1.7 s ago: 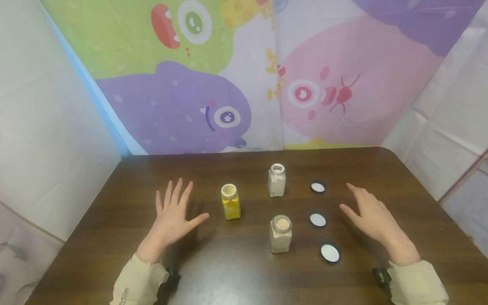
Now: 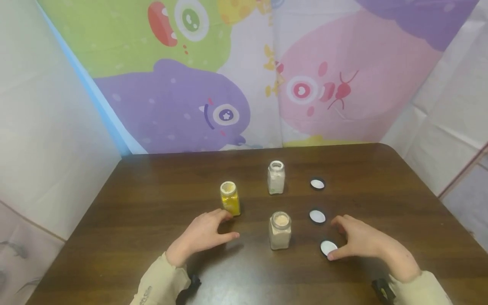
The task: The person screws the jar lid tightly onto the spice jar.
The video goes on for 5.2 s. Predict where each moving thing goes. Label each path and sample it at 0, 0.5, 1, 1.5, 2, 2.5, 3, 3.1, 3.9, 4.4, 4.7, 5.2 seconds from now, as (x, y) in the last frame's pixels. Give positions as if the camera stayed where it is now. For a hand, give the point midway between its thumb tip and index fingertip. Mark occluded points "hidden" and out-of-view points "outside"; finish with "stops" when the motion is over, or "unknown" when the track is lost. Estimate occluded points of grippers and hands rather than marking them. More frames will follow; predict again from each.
black jar lid with white liner: (329, 248) (329, 248) (329, 248) (329, 248) (327, 245) (324, 239) (316, 228) (315, 227) (303, 221) (298, 217) (293, 216) (284, 217)
left hand: (234, 222) (253, 223) (270, 225) (274, 229) stops
right hand: (322, 236) (319, 241) (319, 244) (318, 247) (318, 244) (315, 235) (308, 225) (306, 224) (293, 218) (288, 215) (286, 212) (278, 215)

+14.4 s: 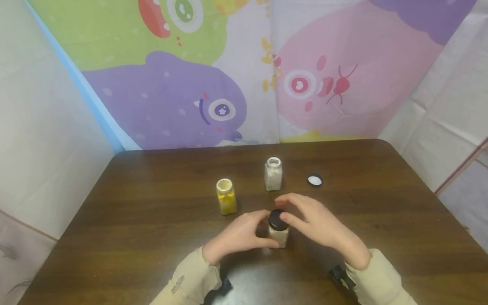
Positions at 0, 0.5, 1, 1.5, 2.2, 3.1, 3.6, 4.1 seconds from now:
left hand: (273, 228) (263, 217) (243, 196) (229, 183) (227, 190) stops
right hand: (273, 206) (290, 189) (300, 192) (302, 204) (302, 209) (307, 212) (307, 207) (301, 201)

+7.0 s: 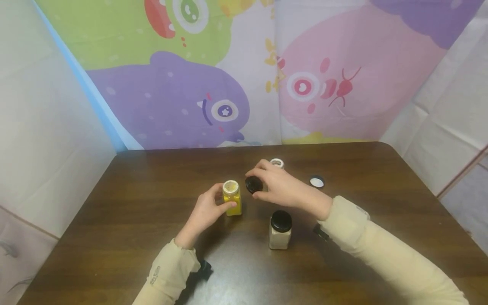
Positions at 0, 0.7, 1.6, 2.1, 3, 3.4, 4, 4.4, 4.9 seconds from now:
black jar lid with white liner: (254, 185) (240, 183) (231, 186) stops
right hand: (248, 184) (236, 182) (228, 186) (226, 186) (230, 186) (234, 186) (230, 185) (228, 187) (225, 184)

